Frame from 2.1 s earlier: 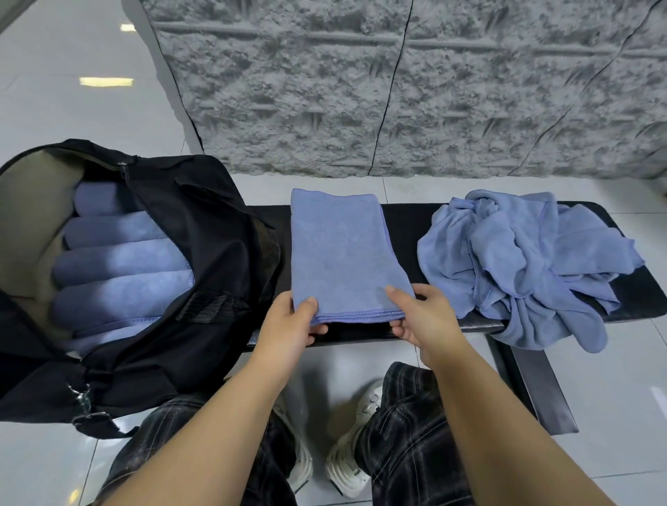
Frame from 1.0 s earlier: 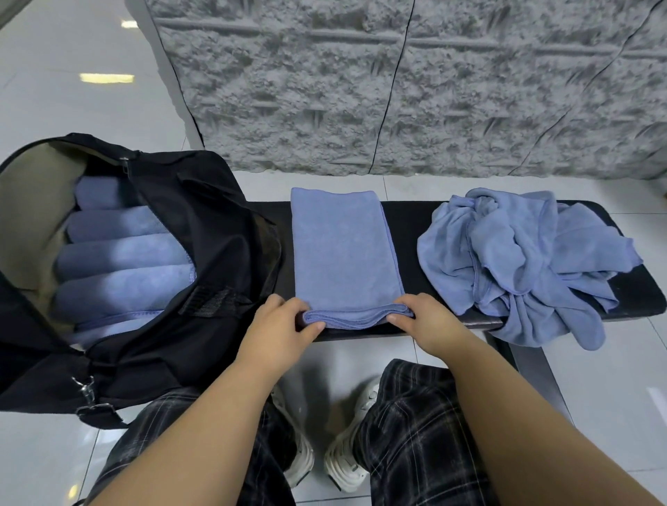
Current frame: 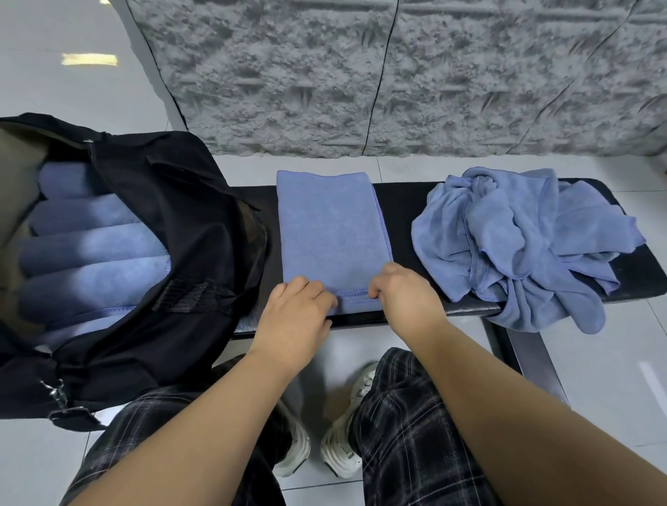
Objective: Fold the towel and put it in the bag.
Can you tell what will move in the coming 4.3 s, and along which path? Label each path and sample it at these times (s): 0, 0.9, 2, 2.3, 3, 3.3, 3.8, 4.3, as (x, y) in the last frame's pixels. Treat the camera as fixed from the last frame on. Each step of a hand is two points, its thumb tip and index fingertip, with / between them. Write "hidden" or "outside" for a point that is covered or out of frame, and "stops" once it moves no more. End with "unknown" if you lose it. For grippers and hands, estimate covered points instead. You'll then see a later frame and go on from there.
blue towel: (332, 242) (332, 237) (334, 251) (334, 250) (323, 260) (321, 260) (319, 255) (325, 255)
left hand: (322, 330)/(329, 313) (315, 286)/(325, 280) (304, 309)/(318, 306) (307, 326)/(322, 302) (311, 305)/(325, 290) (301, 300)/(321, 286) (310, 305)/(313, 293) (324, 307)/(319, 280)
right hand: (387, 293)/(372, 289) (378, 298)/(370, 296) (379, 301)/(365, 294) (360, 308)/(360, 295) (359, 302)/(351, 292) (357, 285)/(355, 287) (351, 290)/(357, 287) (346, 285)/(350, 268)

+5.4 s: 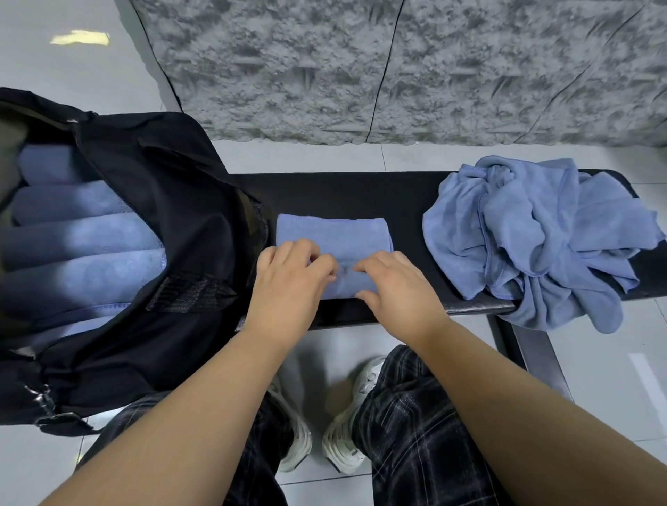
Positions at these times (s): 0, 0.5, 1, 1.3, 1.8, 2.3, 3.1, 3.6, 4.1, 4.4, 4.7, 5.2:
blue towel: (336, 257) (336, 245) (337, 236) (337, 233) (338, 223) (338, 214) (283, 247) (91, 218) outside outside (90, 233) (76, 205)
black duffel bag: (110, 257) (110, 257) (110, 257) (110, 257) (110, 257) (110, 257) (110, 257) (110, 257) (110, 257) (110, 257) (110, 257) (118, 273)
left hand: (324, 278)/(327, 276) (326, 258)/(325, 251) (311, 260)/(322, 245) (304, 264)/(322, 240) (313, 222)/(329, 196) (317, 223)/(330, 180) (253, 264)/(260, 232) (68, 218)/(109, 202) outside outside (48, 291)/(69, 282) (117, 365)/(74, 370)
right hand: (357, 286)/(354, 262) (367, 273)/(357, 256) (362, 251)/(353, 240) (373, 261)/(360, 235) (356, 230)/(349, 193) (348, 228)/(348, 197) (288, 254)/(294, 222) (133, 259)/(162, 222) outside/(8, 248) (30, 321)/(11, 291) (21, 240)/(66, 187) (2, 201)/(78, 171)

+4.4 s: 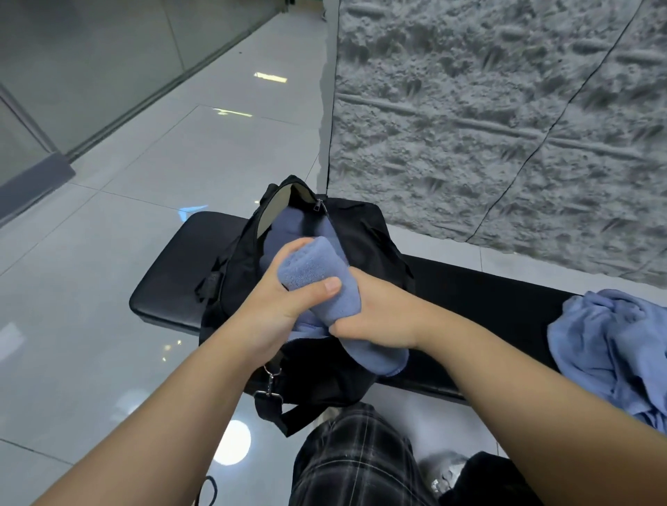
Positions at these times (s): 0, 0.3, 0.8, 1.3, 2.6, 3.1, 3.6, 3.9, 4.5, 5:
blue towel: (333, 297) (357, 278) (350, 259) (349, 248) (380, 270) (329, 287) (322, 306) (299, 321) (281, 344) (285, 360)
left hand: (334, 284)/(325, 243) (310, 305)/(311, 302) (327, 370)/(288, 363) (333, 379)/(293, 375) (334, 346)/(327, 339) (317, 393)/(302, 390) (298, 387)/(279, 388) (296, 395)/(280, 392) (279, 383)/(256, 377) (280, 390)/(259, 381)
right hand: (332, 324)/(326, 303) (330, 273)/(346, 247) (327, 250)/(350, 238) (327, 241)/(349, 232) (354, 265)/(386, 259) (318, 283)/(337, 278) (303, 321)/(324, 285) (282, 351)/(292, 304) (305, 360)/(296, 337) (293, 372)/(288, 355)

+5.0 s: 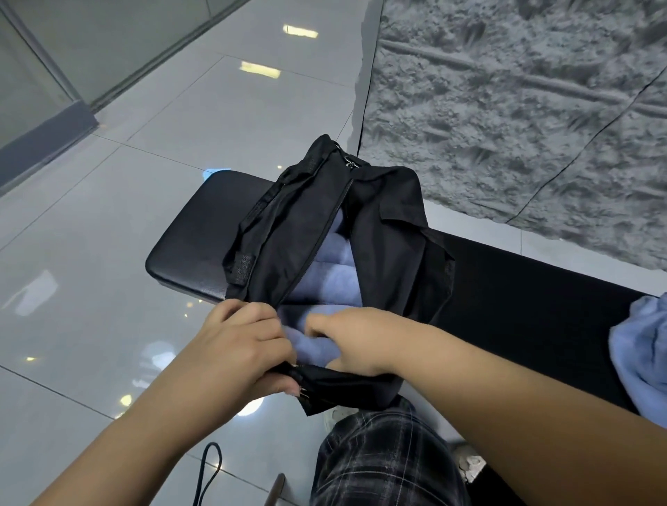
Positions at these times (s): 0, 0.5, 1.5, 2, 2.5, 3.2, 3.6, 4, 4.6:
blue towel: (310, 344) (299, 349) (303, 349) (324, 356) (337, 358) hidden hidden hidden hidden
black duffel bag: (336, 273) (339, 275) (337, 273) (339, 275) (344, 275) (363, 297) stops
left hand: (304, 382)/(280, 367) (301, 384)/(274, 370) (299, 373)/(281, 363) (312, 379)/(299, 366) (324, 390)/(303, 380) (352, 332)/(352, 296) (651, 374)/(640, 335) outside outside
right hand: (317, 358)/(313, 338) (320, 344)/(308, 323) (329, 344)/(310, 357) (349, 349)/(362, 362) (361, 360)/(383, 373) (444, 352)/(413, 327) (614, 355)/(595, 319) outside outside

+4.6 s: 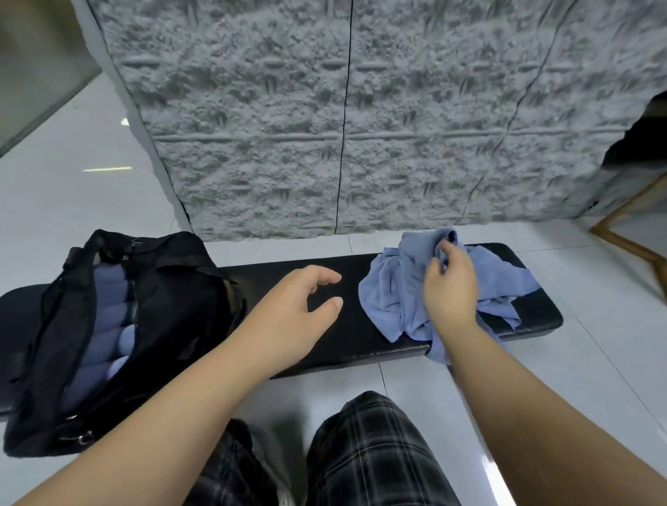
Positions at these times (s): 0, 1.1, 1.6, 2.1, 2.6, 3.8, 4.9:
blue towel: (436, 273) (190, 335) hidden (7, 452) outside outside outside
left hand: (339, 296)/(344, 273) outside unknown

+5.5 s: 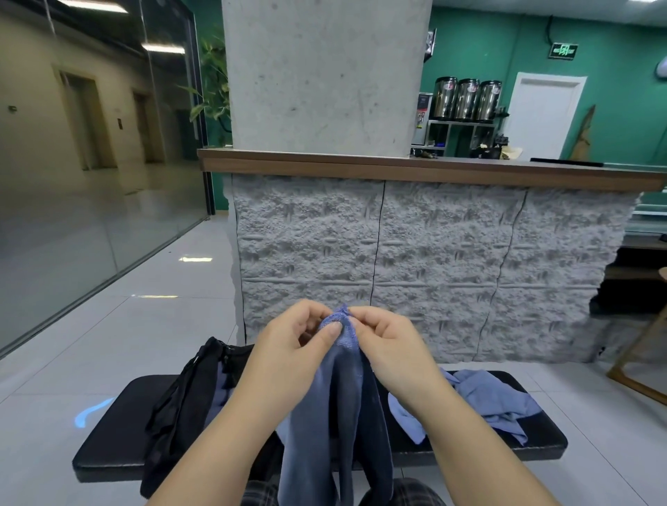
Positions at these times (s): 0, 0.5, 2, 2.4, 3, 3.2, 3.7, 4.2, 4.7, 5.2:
blue towel: (336, 412) (337, 413) (369, 364) (360, 358) (373, 395) (374, 398) (361, 417) (356, 414) (360, 406) (370, 388)
left hand: (339, 321)/(346, 323) (348, 323)/(333, 327) (259, 272)/(257, 292) (250, 270)/(244, 265) (281, 318)/(295, 291) (317, 286)/(339, 284) (364, 299)/(368, 296) (360, 297)/(347, 299) (365, 323)/(347, 321) (326, 328)/(294, 315)
right hand: (346, 319)/(325, 317) (345, 322)/(324, 325) (476, 273)/(471, 287) (478, 269)/(471, 280) (466, 289)/(478, 298) (435, 273)/(445, 288) (367, 292)/(362, 294) (358, 306)/(352, 299) (362, 314)/(361, 310) (408, 292)/(408, 290)

